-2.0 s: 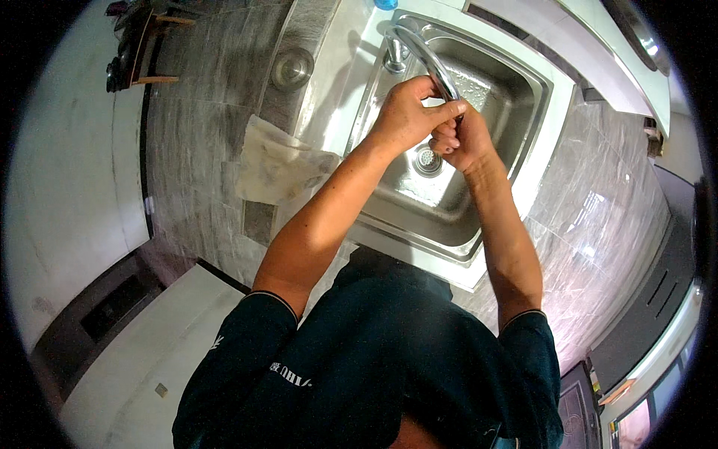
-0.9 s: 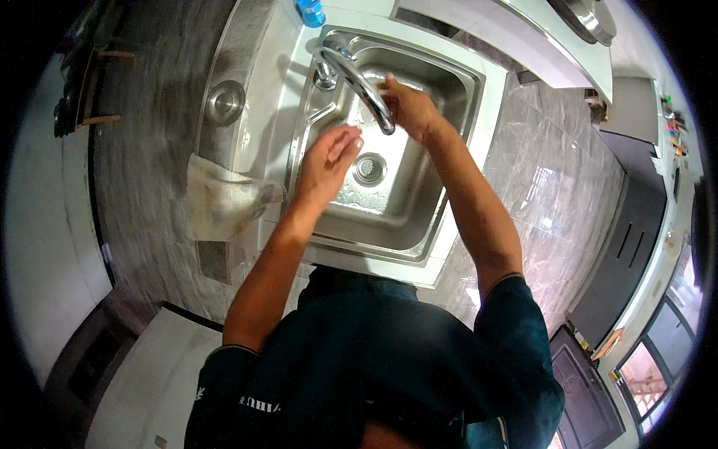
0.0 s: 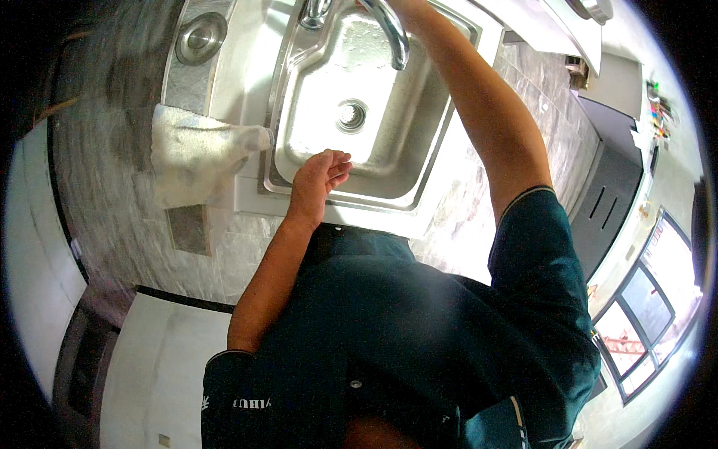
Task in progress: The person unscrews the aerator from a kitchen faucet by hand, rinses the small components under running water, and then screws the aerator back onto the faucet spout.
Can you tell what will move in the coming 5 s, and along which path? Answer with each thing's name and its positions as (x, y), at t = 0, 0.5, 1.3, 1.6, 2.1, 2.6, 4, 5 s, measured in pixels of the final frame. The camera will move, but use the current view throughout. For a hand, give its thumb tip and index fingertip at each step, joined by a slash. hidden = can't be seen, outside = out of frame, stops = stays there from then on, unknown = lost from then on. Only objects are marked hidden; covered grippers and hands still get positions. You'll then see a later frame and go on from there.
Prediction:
left hand: (326, 153)/(342, 155) (323, 149)/(339, 152) (314, 164)/(332, 163) (326, 166)/(346, 164) (325, 227)/(340, 210) (309, 265)/(315, 250) (306, 283)/(305, 272) (344, 208)/(337, 189)
right hand: outside (430, 81)/(419, 83) (400, 100)/(393, 97) (417, 87)/(410, 87) (447, 79)/(442, 77) (453, 58)/(446, 58) (465, 33)/(447, 42) (444, 91)/(437, 84)

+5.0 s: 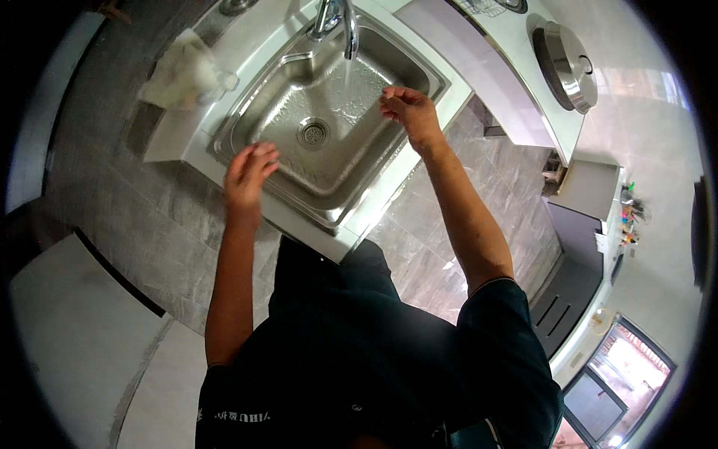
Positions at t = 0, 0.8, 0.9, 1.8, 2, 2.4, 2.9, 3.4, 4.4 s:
left hand: (261, 154)/(266, 145) (350, 68)/(356, 55) (348, 68)/(355, 54) (347, 58)/(350, 51) (342, 54)/(346, 49) (325, 45)/(325, 41) (308, 42)/(309, 38) (316, 40)/(318, 37) (352, 70)/(353, 57)
right hand: (388, 98)/(384, 93) (384, 95)/(379, 94) (380, 96)/(375, 96) (358, 103)/(354, 103) (352, 91)/(347, 90) (346, 100)/(341, 96) (343, 128)/(340, 123) (350, 124)/(346, 120) (351, 17)/(349, 2)

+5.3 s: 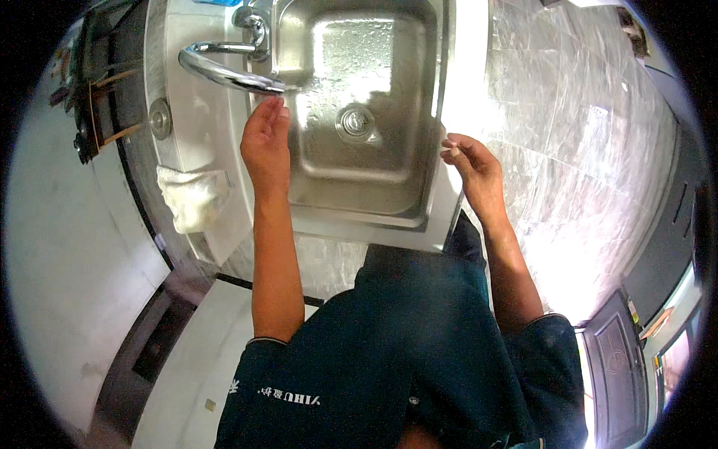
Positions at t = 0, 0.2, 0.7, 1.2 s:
left hand: (285, 112)/(274, 97) (289, 137)/(279, 126) (296, 221)/(293, 205) (279, 267)/(284, 252)
right hand: (454, 148)/(450, 138) (481, 172)/(476, 162) (544, 206)/(539, 200) (509, 294)/(508, 290)

